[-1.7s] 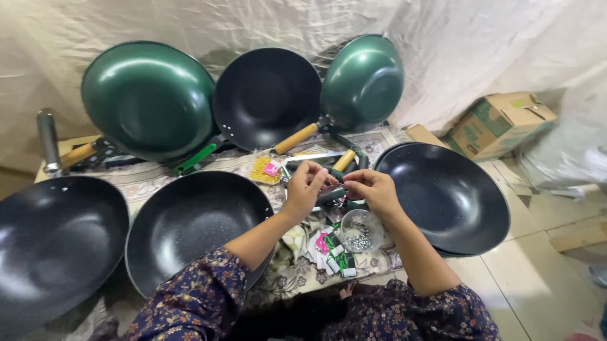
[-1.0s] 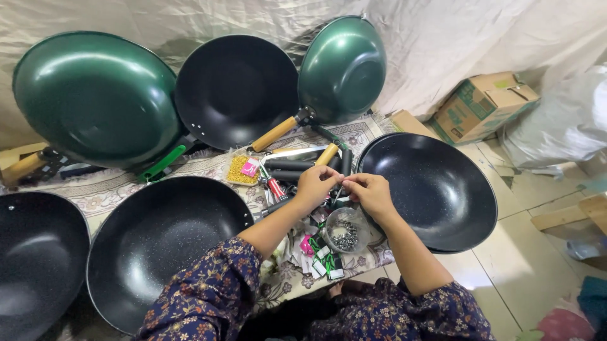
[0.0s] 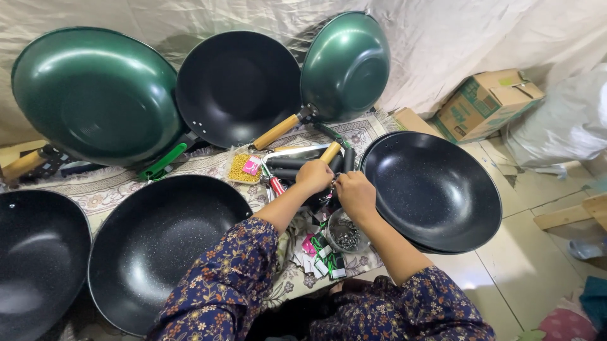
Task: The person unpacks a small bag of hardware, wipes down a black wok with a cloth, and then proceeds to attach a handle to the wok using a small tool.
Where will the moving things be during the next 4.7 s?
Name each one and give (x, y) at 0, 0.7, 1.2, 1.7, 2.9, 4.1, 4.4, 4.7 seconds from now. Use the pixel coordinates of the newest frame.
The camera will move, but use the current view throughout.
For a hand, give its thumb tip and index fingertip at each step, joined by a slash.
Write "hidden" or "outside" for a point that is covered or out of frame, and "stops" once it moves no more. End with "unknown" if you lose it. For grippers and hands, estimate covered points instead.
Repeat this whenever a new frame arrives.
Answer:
left hand: (331, 177)/(332, 179) (330, 174)/(331, 172) (333, 172)/(324, 163) (332, 173)/(323, 166) (329, 168)/(319, 164) (323, 168)/(312, 165) stops
right hand: (336, 185)/(341, 184) (334, 185)/(341, 185) (345, 180)/(344, 181) (347, 187)/(346, 186) (330, 176)/(337, 168) (329, 172)/(329, 169) stops

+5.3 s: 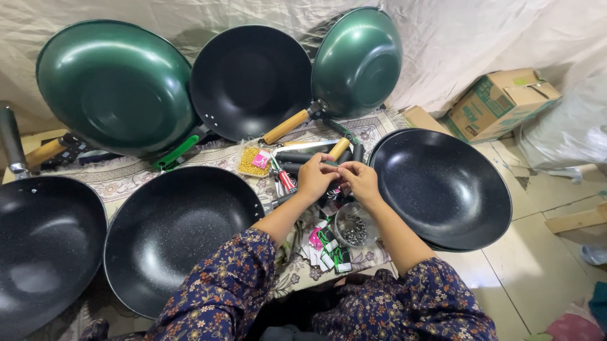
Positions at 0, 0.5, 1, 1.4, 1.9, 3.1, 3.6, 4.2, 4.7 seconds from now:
left hand: (338, 177)/(333, 163) (337, 173)/(336, 167) (337, 171)/(337, 157) (335, 171)/(336, 157) (338, 173)/(337, 157) (339, 176)/(341, 157) (339, 175)/(340, 157) (339, 171)/(346, 156) (339, 171)/(345, 155)

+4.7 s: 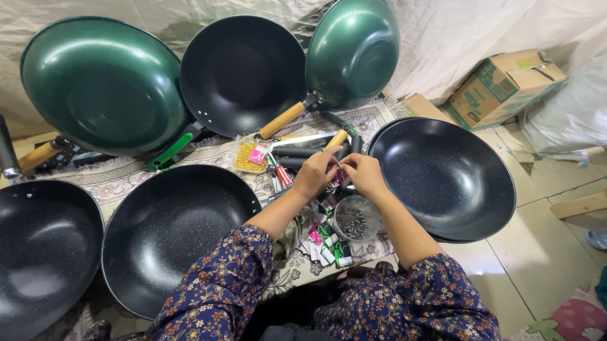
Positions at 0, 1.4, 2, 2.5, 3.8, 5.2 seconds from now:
left hand: (336, 164)/(342, 147) (337, 164)/(342, 149) (337, 167)/(342, 149) (337, 169)/(336, 149) (337, 170)/(331, 153) (336, 168)/(330, 154)

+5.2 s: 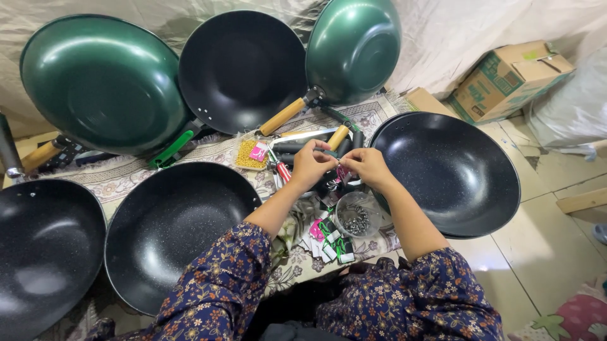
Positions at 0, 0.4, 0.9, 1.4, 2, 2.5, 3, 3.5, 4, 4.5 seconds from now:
left hand: (336, 165)/(329, 151) (336, 163)/(330, 150) (336, 166)/(334, 152) (338, 162)/(337, 156) (341, 161)/(344, 157) (341, 158)/(345, 157) (339, 167)/(342, 152) (333, 158)/(329, 144) stops

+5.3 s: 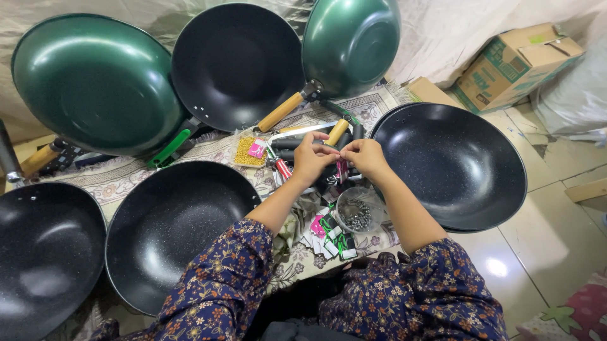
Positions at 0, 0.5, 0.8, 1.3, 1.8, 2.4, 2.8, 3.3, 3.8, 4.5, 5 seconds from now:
left hand: (337, 157)/(326, 138) (337, 157)/(331, 141) (338, 157)/(339, 147) (340, 154)/(339, 152) (339, 154)/(335, 151) (337, 158)/(326, 139) (336, 158)/(327, 138) (336, 160)/(328, 136) (336, 159)/(329, 136) (336, 160)/(335, 139) (335, 159)/(337, 138)

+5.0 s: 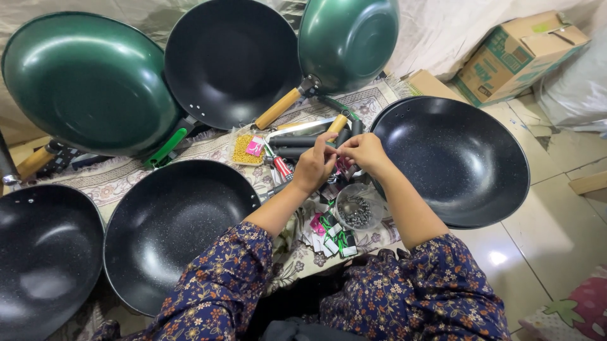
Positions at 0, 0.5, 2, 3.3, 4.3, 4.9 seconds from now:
crumpled olive patterned cloth: (285, 235) (285, 235) (285, 235) (285, 235) hidden (253, 209)
left hand: (334, 155)/(335, 135) (334, 157)/(331, 133) (337, 157)/(326, 141) (326, 162)/(326, 150) (261, 220)/(250, 215) (261, 222)/(252, 204)
right hand: (341, 153)/(341, 152) (340, 154)/(340, 154) (341, 152)/(342, 151) (346, 152)/(343, 151) (276, 213)/(271, 206) (282, 188)/(271, 176)

